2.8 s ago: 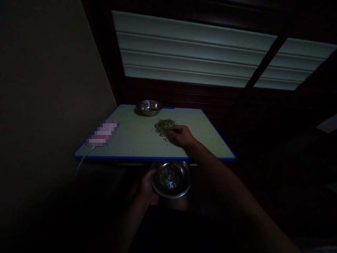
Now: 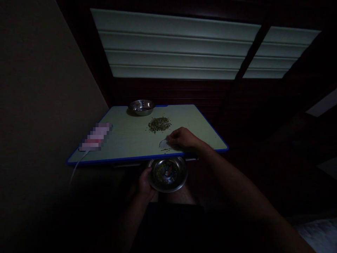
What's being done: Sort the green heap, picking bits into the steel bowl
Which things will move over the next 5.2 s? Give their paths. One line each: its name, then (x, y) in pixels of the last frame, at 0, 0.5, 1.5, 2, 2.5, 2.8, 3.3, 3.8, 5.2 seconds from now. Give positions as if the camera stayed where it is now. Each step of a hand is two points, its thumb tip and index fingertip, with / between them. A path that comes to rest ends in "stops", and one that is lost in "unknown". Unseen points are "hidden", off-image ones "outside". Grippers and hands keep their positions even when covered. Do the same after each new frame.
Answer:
small clear plastic scraper: (164, 144) (163, 148) (163, 148) (165, 136) (168, 127) (165, 126) (165, 129) (169, 131) (168, 131)
right hand: (169, 143)/(168, 142) (168, 147)/(167, 146) (168, 148)/(167, 147) (170, 135)/(171, 135) (172, 127)/(170, 127) (171, 128)/(168, 126) (169, 130)/(166, 129) (171, 129)/(170, 130) (172, 129)/(171, 130)

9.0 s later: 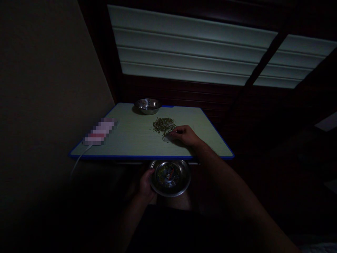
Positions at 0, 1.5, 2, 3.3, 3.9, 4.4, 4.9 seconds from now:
small clear plastic scraper: (167, 136) (172, 130) (171, 130) (172, 130) (169, 134) (172, 127) (171, 130)
right hand: (170, 134)/(170, 135) (175, 130)/(173, 131) (174, 130)/(172, 132) (174, 130)/(173, 132) (172, 134)/(172, 135) (175, 129)/(173, 130) (174, 130)/(172, 131)

